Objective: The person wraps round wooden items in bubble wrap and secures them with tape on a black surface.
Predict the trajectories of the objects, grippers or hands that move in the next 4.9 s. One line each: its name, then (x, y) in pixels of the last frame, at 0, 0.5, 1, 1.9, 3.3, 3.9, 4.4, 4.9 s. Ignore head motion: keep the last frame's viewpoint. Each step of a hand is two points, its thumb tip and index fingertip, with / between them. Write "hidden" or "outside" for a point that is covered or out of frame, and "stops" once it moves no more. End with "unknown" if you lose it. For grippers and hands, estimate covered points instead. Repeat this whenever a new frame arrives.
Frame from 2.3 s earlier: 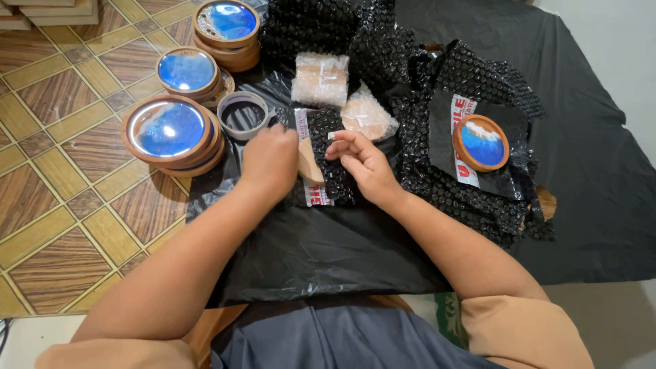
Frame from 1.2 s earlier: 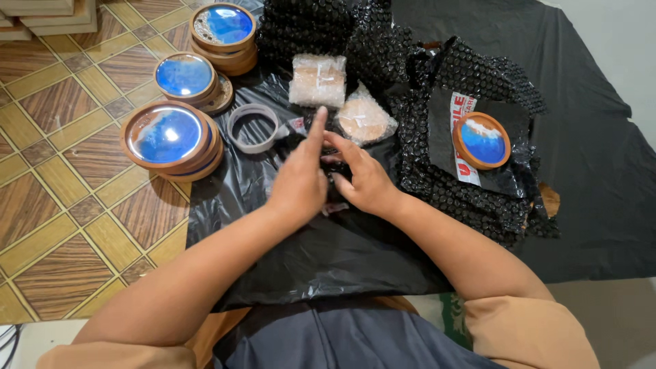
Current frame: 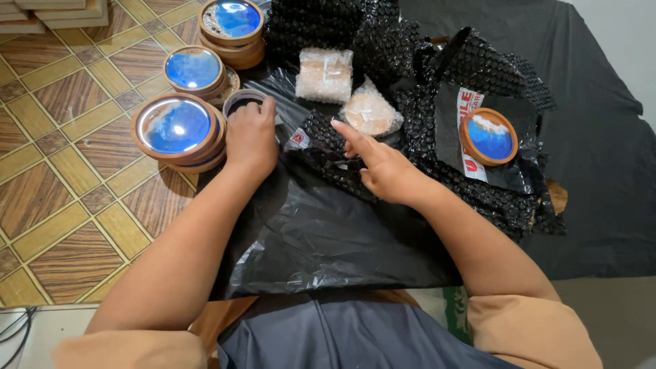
left hand: (266, 121)/(268, 108) (321, 167)/(322, 150) (319, 170)/(326, 157) (324, 156)/(333, 150) (329, 149)/(324, 147) (333, 152)/(336, 153) (330, 163)/(334, 159) (329, 162)/(333, 155)
right hand: (365, 173)/(338, 123) (367, 172)/(342, 122) (356, 168)/(343, 120) (360, 167)/(344, 128) (346, 152)/(338, 129) (347, 151)/(346, 123) (350, 147)/(347, 129) (343, 152)/(343, 149)

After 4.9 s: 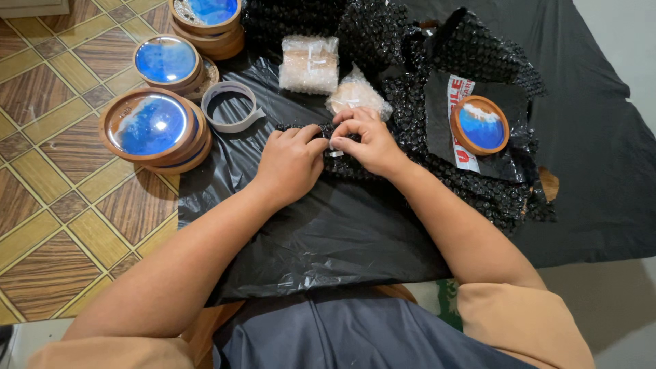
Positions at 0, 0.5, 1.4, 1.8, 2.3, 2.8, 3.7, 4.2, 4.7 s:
left hand: (318, 154)/(322, 147) (317, 154)/(323, 147) (319, 152)/(321, 147) (318, 152)/(321, 147) (321, 152)/(323, 148) (307, 139)/(315, 137) (305, 138)/(312, 138) (284, 128)/(290, 114) (326, 159)/(322, 157)
right hand: (332, 143)/(332, 140) (330, 141)/(335, 138) (332, 146)/(330, 135) (345, 143)/(335, 139) (339, 140)/(342, 140) (329, 142)/(334, 143) (322, 148)/(329, 145) (331, 142)/(327, 128) (349, 140)/(345, 129)

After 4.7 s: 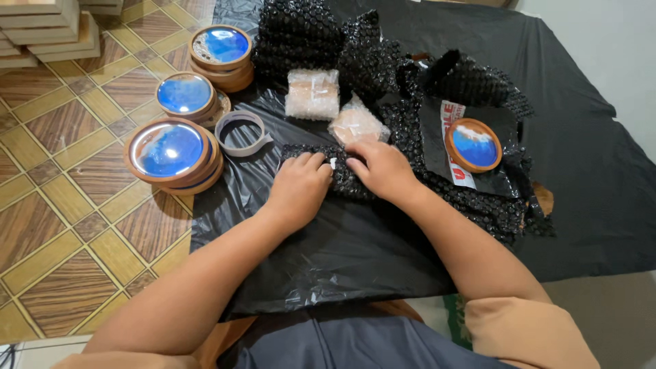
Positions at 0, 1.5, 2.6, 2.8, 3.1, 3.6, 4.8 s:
roll of tape: (241, 133) (239, 132) (313, 146) (314, 150) (311, 151) stops
left hand: (327, 179)/(324, 177) (271, 149)/(271, 140) (331, 169)/(325, 161) (330, 168)/(327, 156) (332, 168)/(336, 152) (319, 160)/(326, 153) (324, 166)/(330, 158)
right hand: (349, 162)/(345, 152) (339, 185)/(342, 181) (334, 162)/(334, 152) (336, 163)/(335, 159) (339, 164)/(336, 159) (341, 158)/(339, 148) (334, 165)/(335, 162)

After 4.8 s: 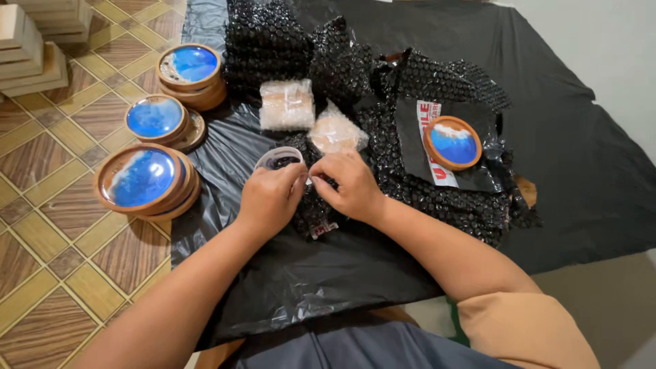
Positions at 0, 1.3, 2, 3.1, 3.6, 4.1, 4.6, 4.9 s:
roll of tape: (280, 167) (276, 165) (282, 157) (277, 152) (251, 145) (231, 155) stops
left hand: (301, 180)/(306, 172) (303, 176)/(304, 175) (306, 170)/(310, 169) (307, 163)/(308, 168) (278, 148)/(278, 144) (263, 154)/(263, 114) (291, 176)/(284, 176) (317, 219)/(311, 205)
right hand: (310, 179)/(310, 175) (313, 172)/(311, 153) (317, 163)/(315, 163) (313, 155)/(313, 159) (329, 150)/(323, 147) (324, 167)/(315, 153) (318, 194)/(302, 155) (322, 197)/(303, 152)

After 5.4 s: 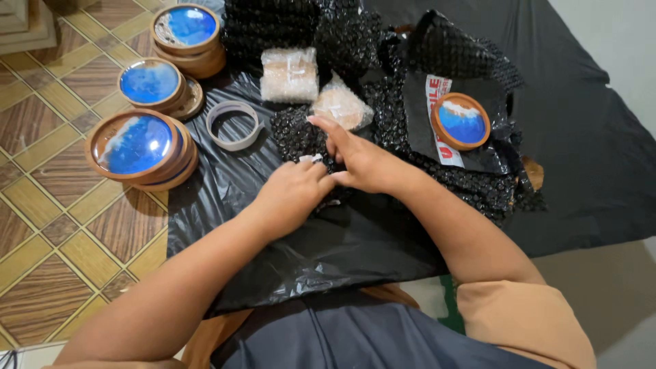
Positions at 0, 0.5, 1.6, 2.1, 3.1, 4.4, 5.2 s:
black bubble wrap parcel with wooden coaster: (310, 156) (309, 152) (305, 145) stops
left hand: (321, 194)/(328, 185) (330, 208)/(327, 197) (310, 189)/(298, 177) (309, 178)/(305, 159) (311, 175)/(307, 160) stops
right hand: (334, 179)/(314, 120) (335, 180)/(308, 123) (324, 175)/(304, 134) (325, 172)/(306, 136) (319, 160)/(311, 130) (312, 168)/(315, 167) (314, 172)/(319, 167)

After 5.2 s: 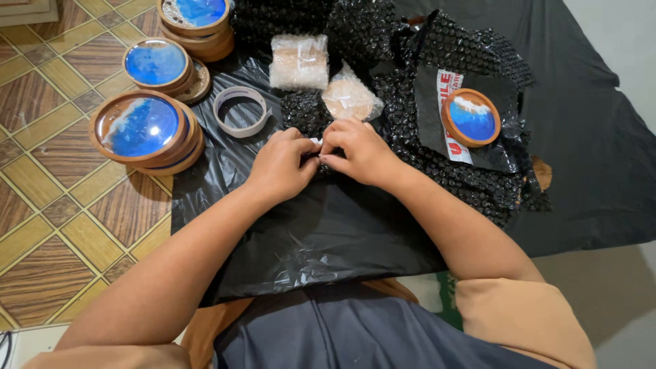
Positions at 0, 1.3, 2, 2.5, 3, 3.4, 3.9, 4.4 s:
roll of tape: (240, 111) (240, 111) (240, 111) (243, 108) (252, 94) (298, 109) (289, 126) (288, 135)
left hand: (317, 163)/(315, 154) (320, 167)/(317, 148) (310, 150)/(310, 144) (248, 110)/(246, 108) (264, 113)/(262, 108) (311, 140)/(309, 133) (316, 143)/(322, 125) (316, 144)/(316, 144)
right hand: (322, 161)/(328, 156) (338, 148)/(329, 148) (333, 136)/(325, 138) (338, 129)/(328, 129) (327, 138)/(325, 135) (333, 129)/(326, 113) (328, 139)/(332, 134) (325, 143)/(328, 141)

